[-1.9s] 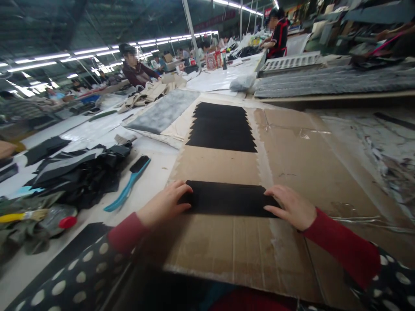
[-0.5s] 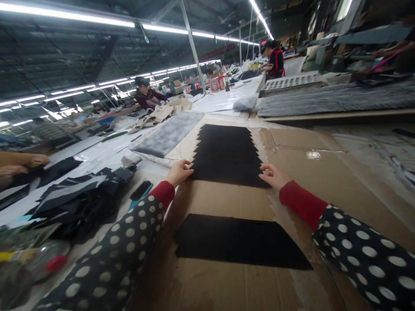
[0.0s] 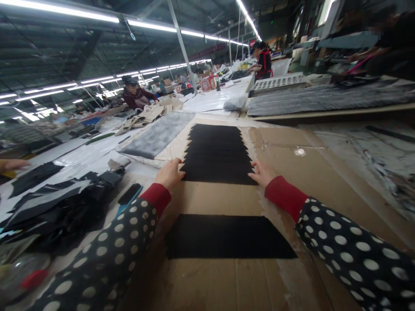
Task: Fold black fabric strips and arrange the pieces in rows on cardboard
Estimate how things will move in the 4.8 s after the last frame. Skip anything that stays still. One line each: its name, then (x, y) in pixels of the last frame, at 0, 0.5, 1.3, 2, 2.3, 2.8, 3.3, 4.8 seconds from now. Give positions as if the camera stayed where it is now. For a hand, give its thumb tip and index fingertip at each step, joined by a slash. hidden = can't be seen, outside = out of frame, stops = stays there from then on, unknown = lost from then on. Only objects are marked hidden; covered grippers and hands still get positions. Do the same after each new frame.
black fabric strip: (226, 237) (228, 234) (226, 210) (218, 184) (218, 185) (217, 190) (217, 190) hidden
black fabric strip: hidden hidden (226, 234) (226, 234) (226, 234) (227, 230) (229, 231) (217, 202)
left hand: (184, 172)/(182, 164) (188, 244)/(191, 234) (181, 208)/(181, 196) (184, 182)/(181, 178) (184, 182)/(180, 175) (188, 241)/(188, 229) (185, 243)/(187, 230) (191, 246)/(192, 240)
right hand: (251, 173)/(253, 167) (274, 242)/(269, 231) (269, 207)/(266, 198) (252, 182)/(253, 177) (252, 182)/(253, 176) (269, 236)/(267, 226) (273, 238)/(267, 224) (266, 242)/(268, 239)

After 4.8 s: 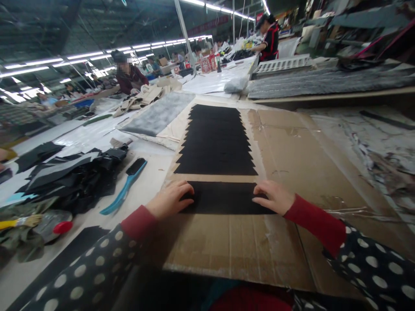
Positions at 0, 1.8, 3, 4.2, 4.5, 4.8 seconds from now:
blue long-handled brush: (126, 185) (214, 145) (288, 181) (325, 177) stops
left hand: (193, 201)/(193, 198) (206, 197)/(210, 173) (183, 171)/(188, 168) (187, 196)/(187, 187) (187, 196)/(187, 190) (182, 189)/(184, 177)
right hand: (254, 201)/(257, 199) (206, 183)/(202, 172) (301, 195)/(290, 182) (268, 192)/(266, 185) (256, 196)/(256, 189) (258, 189)/(255, 179)

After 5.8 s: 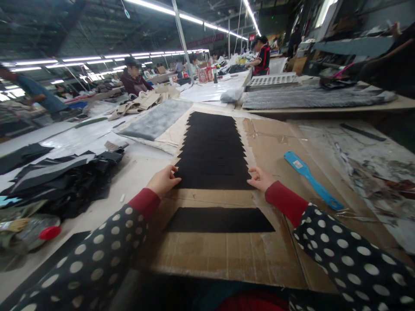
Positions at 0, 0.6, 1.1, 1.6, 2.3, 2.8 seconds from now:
black fabric strip: (219, 219) (219, 219) (223, 224) (216, 193) (213, 193) (218, 193)
left hand: (180, 179)/(177, 174) (183, 194)/(183, 188) (182, 224)/(183, 214) (181, 186)/(179, 182) (172, 183)/(174, 179) (179, 196)/(186, 194)
right hand: (249, 181)/(248, 173) (251, 190)/(249, 185) (258, 221)/(258, 214) (255, 191)/(254, 182) (252, 191)/(251, 184) (324, 184)/(328, 182)

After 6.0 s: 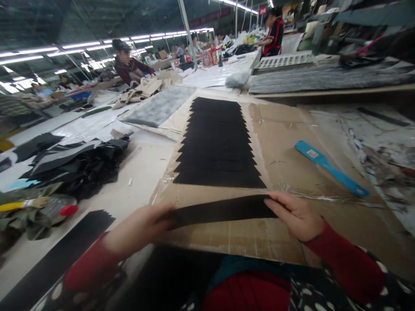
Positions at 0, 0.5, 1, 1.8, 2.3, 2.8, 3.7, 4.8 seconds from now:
black fabric strip: (219, 210) (219, 188) (218, 188) (218, 191) (218, 191) (218, 191) hidden hidden
black fabric strip: (55, 263) (55, 263) (55, 263) (55, 263) (44, 269) (50, 272) (220, 204) (215, 204)
left hand: (174, 219)/(181, 217) (179, 183)/(179, 174) (179, 185)/(178, 176) (128, 192)/(128, 185) (94, 237)/(87, 231) (87, 236)/(84, 224) (177, 197)/(177, 182) (169, 200)/(168, 187)
right hand: (266, 201)/(260, 198) (262, 186)/(260, 179) stops

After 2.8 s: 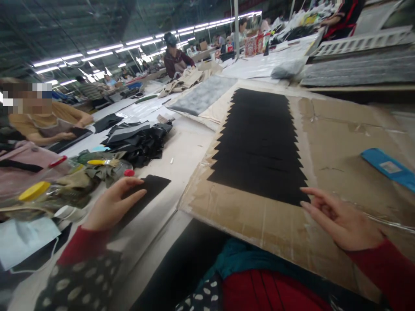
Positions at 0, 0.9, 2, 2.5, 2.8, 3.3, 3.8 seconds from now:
black fabric strip: (130, 210) (264, 196) (256, 196) (259, 199) (259, 199) (259, 199) hidden
black fabric strip: hidden (123, 212) (123, 212) (123, 204) (123, 207) (178, 255) (273, 222)
left hand: (147, 193)/(144, 184) (217, 180)/(216, 168) (207, 182)/(207, 171) (140, 196)/(134, 193) (142, 195)/(135, 194) (180, 218)/(183, 215) (218, 210)/(225, 200)
right hand: (304, 207)/(299, 193) (314, 210)/(311, 196) (309, 209)/(308, 198) unknown

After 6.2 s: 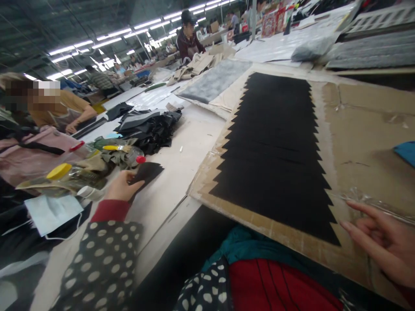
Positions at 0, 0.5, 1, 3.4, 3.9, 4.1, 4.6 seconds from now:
blue long-handled brush: (407, 154) (407, 154) (407, 154) hidden hidden hidden outside
black fabric strip: (133, 187) (286, 259) (273, 219) (271, 223) stops
left hand: (145, 177)/(135, 176) (266, 259)/(271, 256) (219, 196)/(221, 185) (213, 200)/(221, 200) (211, 200)/(217, 197) (211, 185)/(212, 182) (237, 174)/(233, 167)
right hand: (343, 226)/(343, 205) (307, 267)/(292, 262) (339, 245)/(329, 225) unknown

